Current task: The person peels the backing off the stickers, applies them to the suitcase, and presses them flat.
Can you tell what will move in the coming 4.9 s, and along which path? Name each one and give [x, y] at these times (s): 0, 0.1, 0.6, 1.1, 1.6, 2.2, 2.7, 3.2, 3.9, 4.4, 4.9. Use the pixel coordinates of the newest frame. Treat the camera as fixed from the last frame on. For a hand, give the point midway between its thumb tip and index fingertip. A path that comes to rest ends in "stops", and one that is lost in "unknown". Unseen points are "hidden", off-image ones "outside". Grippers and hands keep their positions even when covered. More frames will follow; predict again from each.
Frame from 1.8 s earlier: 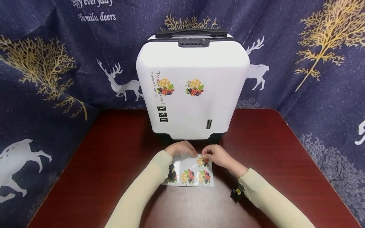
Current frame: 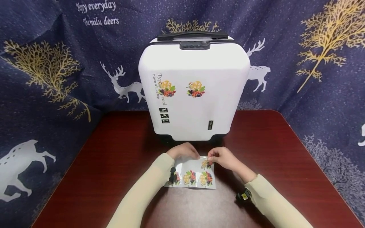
colorful fruit sticker: [206, 164] [207, 164] [208, 164] [209, 164] [210, 162] [213, 158] [216, 151] [219, 143] [222, 130] [224, 119] [225, 112]
right hand: [208, 160] [208, 160] [209, 160] [211, 160] [212, 158] [215, 154] [221, 147] [226, 139] [228, 126] [231, 115] [233, 107]

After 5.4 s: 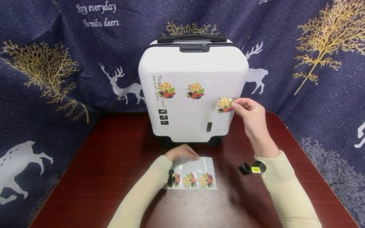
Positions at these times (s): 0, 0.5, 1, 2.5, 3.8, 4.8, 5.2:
colorful fruit sticker: [224, 105] [225, 99] [226, 95] [226, 92] stops
right hand: [234, 103] [234, 97] [236, 93] [236, 90] [235, 89] [235, 90] [235, 93]

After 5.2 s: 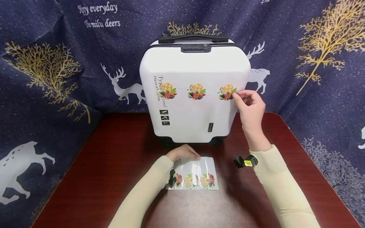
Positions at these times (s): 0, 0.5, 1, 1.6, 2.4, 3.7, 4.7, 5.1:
glossy sheet of fruit stickers: [193, 174] [193, 174] [193, 173] [193, 173] [193, 173] [192, 172] [195, 165] [201, 158]
left hand: [199, 159] [199, 159] [199, 159] [199, 159] [199, 159] [197, 156] [192, 148] [192, 143]
right hand: [236, 93] [237, 99] [234, 115] [230, 131] [221, 149] [224, 151] [222, 156] [219, 159]

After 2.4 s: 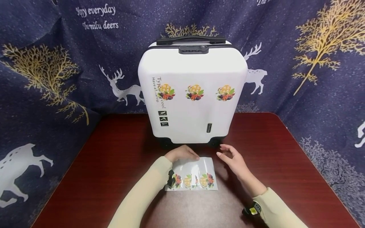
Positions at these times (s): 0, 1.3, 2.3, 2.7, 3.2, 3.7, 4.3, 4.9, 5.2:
glossy sheet of fruit stickers: [192, 174] [191, 173] [194, 166] [200, 159] [201, 151] [203, 149] [205, 146] [207, 148] [204, 155]
left hand: [198, 160] [196, 157] [191, 149] [191, 144] [189, 139] [189, 139] [189, 144] [190, 151] [187, 151]
right hand: [219, 149] [223, 151] [221, 157] [217, 159] [218, 160] [218, 157] [220, 150] [221, 145] [216, 150]

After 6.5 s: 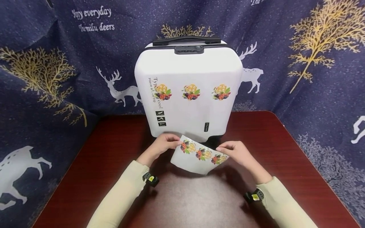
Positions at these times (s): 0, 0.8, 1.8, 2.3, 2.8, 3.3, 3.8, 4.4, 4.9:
glossy sheet of fruit stickers: [198, 158] [196, 161] [192, 169] [190, 170] stops
left hand: [181, 144] [174, 147] [169, 162] [168, 162] stops
right hand: [217, 150] [220, 150] [211, 156] [209, 157] [208, 158] [207, 158] [204, 158] [184, 162] [174, 160]

